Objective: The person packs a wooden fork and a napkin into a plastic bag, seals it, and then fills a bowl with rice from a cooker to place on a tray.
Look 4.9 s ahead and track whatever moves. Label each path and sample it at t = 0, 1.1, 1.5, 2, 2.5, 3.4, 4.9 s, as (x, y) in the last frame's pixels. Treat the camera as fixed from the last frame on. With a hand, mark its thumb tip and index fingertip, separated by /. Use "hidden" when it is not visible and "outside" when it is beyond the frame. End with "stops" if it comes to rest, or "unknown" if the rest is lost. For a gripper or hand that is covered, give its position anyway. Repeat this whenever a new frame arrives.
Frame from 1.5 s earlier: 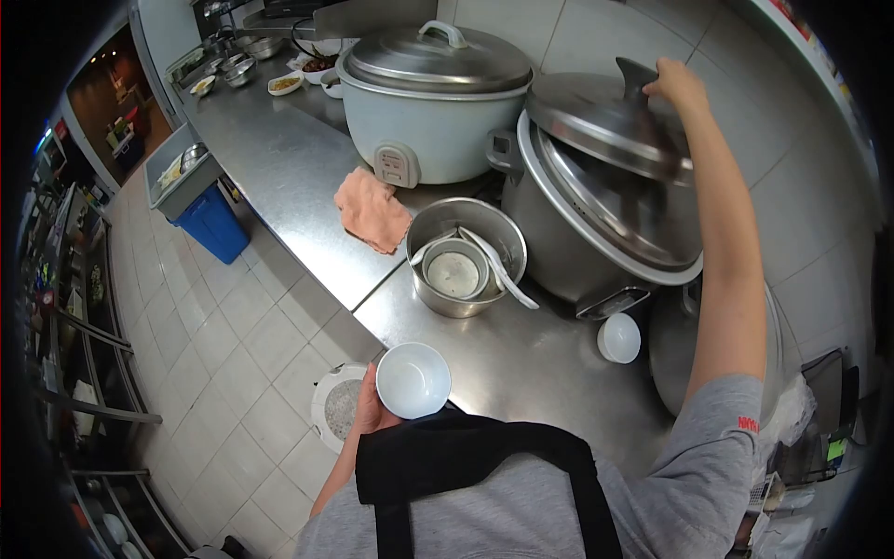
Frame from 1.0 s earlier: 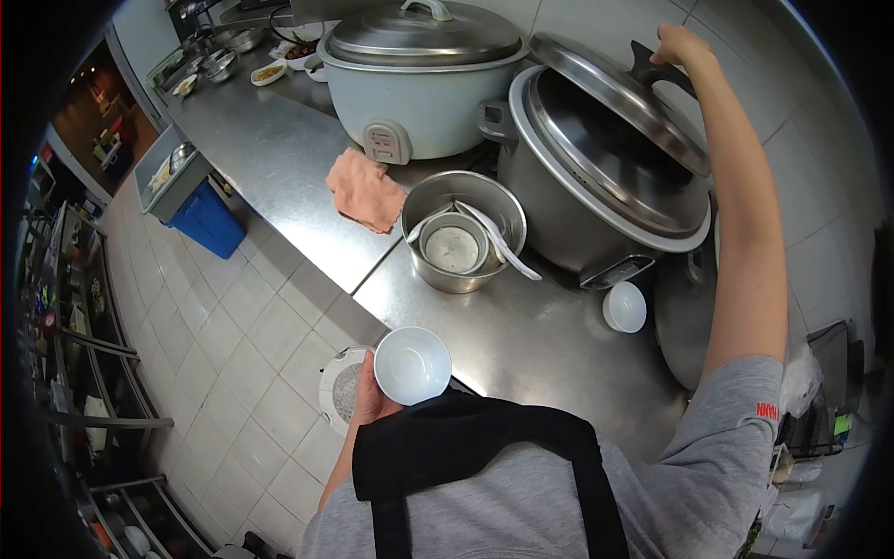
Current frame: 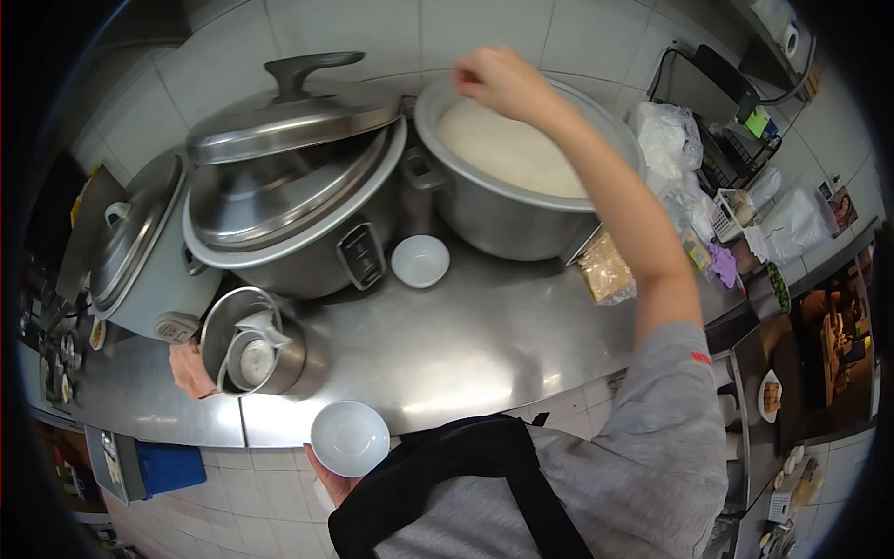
white rice bowl: (349, 439) (438, 403) (416, 418) (413, 418) (345, 484) (320, 480) (467, 318)
white plastic rice paddle: (263, 326) (263, 326) (263, 326) (263, 326) (263, 326) (230, 313) (578, 96)
left hand: (300, 446)/(322, 421) (386, 406)/(414, 386) (364, 423)/(395, 401) (362, 424)/(395, 401) (308, 507)/(321, 473) (281, 495)/(300, 466) (405, 309)/(452, 284)
right hand: (466, 85)/(462, 84) (577, 126)/(573, 125) (545, 132)/(547, 126) (596, 541)/outside (160, 420)/(167, 408) (237, 301)/(239, 293) (609, 132)/(601, 115)

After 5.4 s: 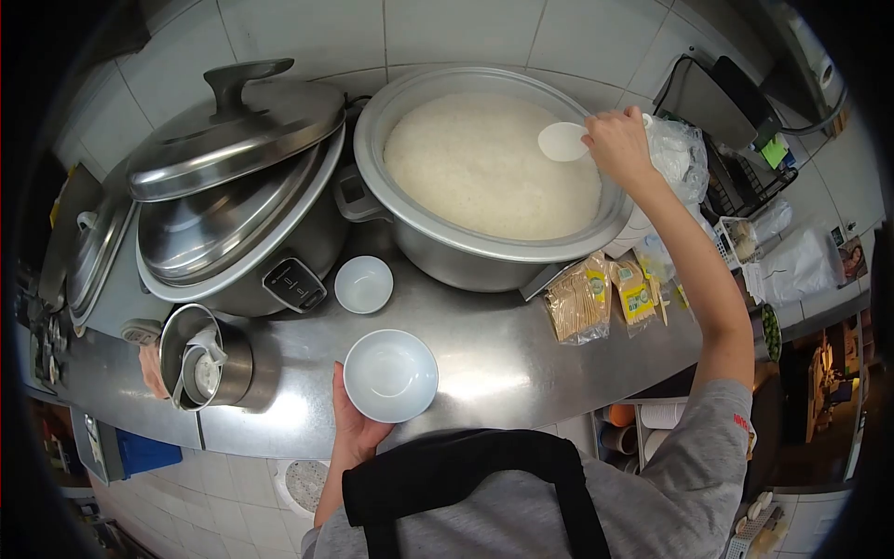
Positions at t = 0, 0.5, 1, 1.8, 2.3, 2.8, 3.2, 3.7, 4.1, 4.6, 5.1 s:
white rice bowl: (390, 376) (388, 374) (387, 372) (388, 365) (370, 308) (437, 152) (472, 142) (450, 129) (445, 131) (457, 139) (454, 133)
white plastic rice paddle: (576, 140) (566, 191) (574, 142) (554, 193) (544, 157) (556, 203) (554, 128) (537, 136) (532, 198) (549, 132) (543, 113)
right hand: (587, 138)/(594, 134) (578, 183)/(590, 181) (586, 135)/(591, 135) (579, 180)/(587, 176) (571, 158)/(567, 154) (575, 205)/(569, 200) (581, 136)/(580, 135) (567, 136)/(556, 130) (553, 199)/(547, 194) (575, 145)/(575, 144) (586, 123)/(572, 112)

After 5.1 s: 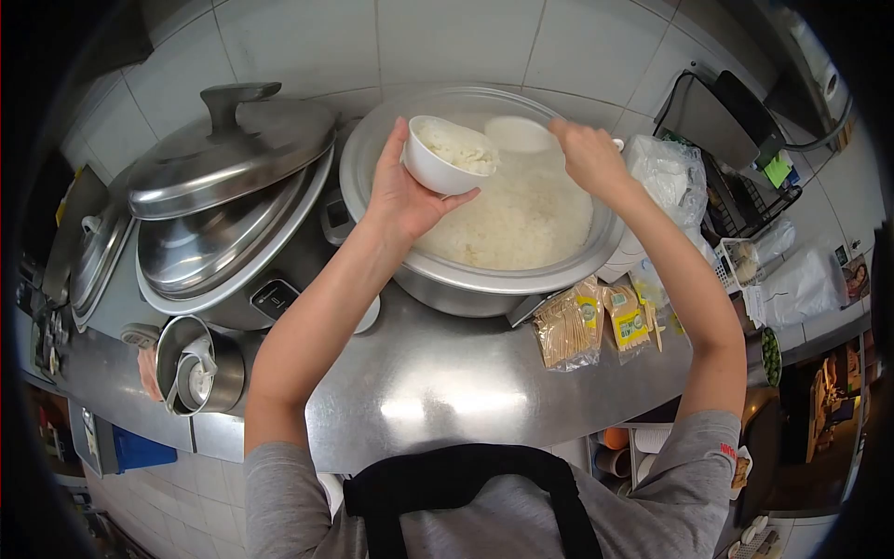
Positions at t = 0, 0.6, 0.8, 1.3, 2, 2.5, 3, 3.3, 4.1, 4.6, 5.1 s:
white rice bowl: (432, 161) (428, 152) (422, 153) (467, 152) (465, 144) (462, 142) (471, 139) (452, 138) (309, 329) (230, 402) (194, 421)
white plastic rice paddle: (531, 136) (525, 222) (526, 228) (501, 130) (559, 132) (542, 122) (551, 134) (491, 156) (391, 245) (261, 360) (217, 369)
right hand: (575, 147)/(561, 135) (547, 215)/(528, 209) (550, 227)/(530, 227) (551, 172)/(523, 139) (570, 175)/(566, 131) (544, 171)/(545, 133) (557, 183)/(555, 150) (490, 224)/(498, 176) (423, 343)/(398, 309) (279, 416)/(246, 401) (227, 430)/(204, 414)

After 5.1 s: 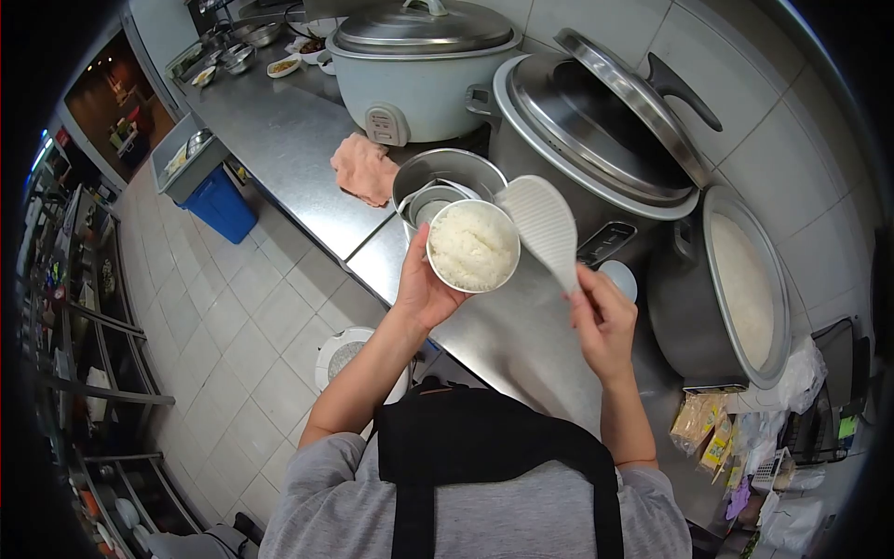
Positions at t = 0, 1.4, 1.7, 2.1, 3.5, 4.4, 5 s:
white rice bowl: (472, 246) (439, 252) (435, 244) (398, 249) (554, 389) (667, 486) outside
steel rice cooker lid with black handle: (636, 106) (636, 106) (636, 106) (636, 106) (767, 291) (770, 315) (770, 315)
white plastic rice paddle: (548, 235) (488, 229) (483, 216) (491, 208) stops
left hand: (420, 222)/(469, 223) (391, 218)/(440, 223) (384, 218)/(434, 220) (352, 241)/(397, 231) (519, 368)/(560, 365) (687, 463)/(675, 480) outside
right hand: (575, 294)/(573, 263) (538, 261)/(519, 236) (529, 254)/(509, 229) (510, 168)/(517, 135) (796, 290)/(810, 269) (686, 494)/(719, 465) outside

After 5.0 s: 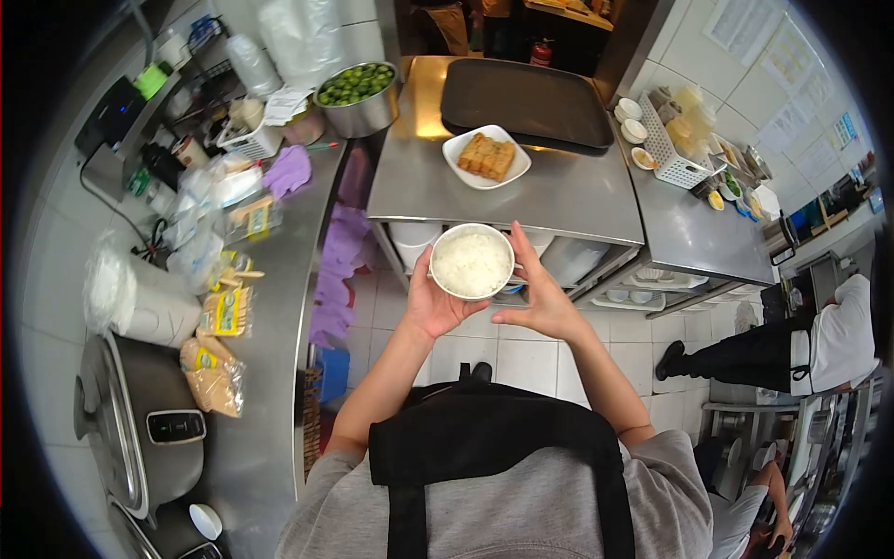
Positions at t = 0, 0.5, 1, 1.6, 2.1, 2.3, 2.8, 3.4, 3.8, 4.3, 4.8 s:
white rice bowl: (472, 261) (518, 215) (274, 380) outside outside outside outside outside outside outside (177, 548)
steel rice cooker lid with black handle: (105, 426) (105, 426) (105, 426) (108, 412) (81, 473) hidden (131, 551) stops
white plastic rice paddle: outside outside outside outside outside outside outside outside outside (104, 430) (134, 444)
left hand: (423, 247)/(474, 245) (469, 204)/(505, 203) (239, 407)/(257, 360) outside outside outside outside outside outside outside/(188, 555) outside/(166, 545)
right hand: (490, 320)/(516, 224) (514, 262)/(570, 178) (312, 311)/(290, 250) (84, 398)/(63, 379) unknown

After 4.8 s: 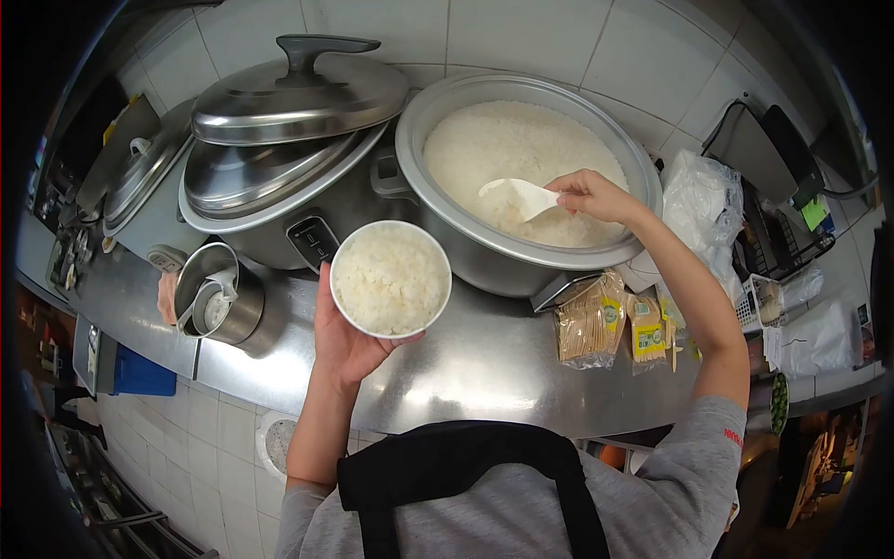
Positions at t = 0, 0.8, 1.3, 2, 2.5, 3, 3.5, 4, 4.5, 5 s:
white rice bowl: (391, 279) (487, 145) (494, 140) (492, 148) (339, 269) (249, 338) (200, 338) (191, 356) (194, 360) (210, 398)
white plastic rice paddle: (529, 198) (545, 108) (564, 95) (576, 112) (368, 228) (254, 330) (261, 279) (209, 331) (198, 265) (219, 281)
left hand: (320, 267)/(384, 247) (437, 121)/(486, 131) (441, 113)/(493, 127) (434, 114)/(494, 132) (273, 262)/(329, 240) (204, 344)/(242, 314) (172, 359)/(199, 323) (165, 378)/(185, 342) (165, 384)/(189, 350) (183, 403)/(213, 373)
right hand: (559, 203)/(542, 195) (603, 178)/(582, 135) (615, 165)/(604, 114) (603, 193)/(592, 152) (436, 282)/(405, 255) (290, 349)/(249, 333) (258, 348)/(249, 312) (223, 364)/(195, 344) (196, 294)/(185, 278) (344, 65)/(370, 49)

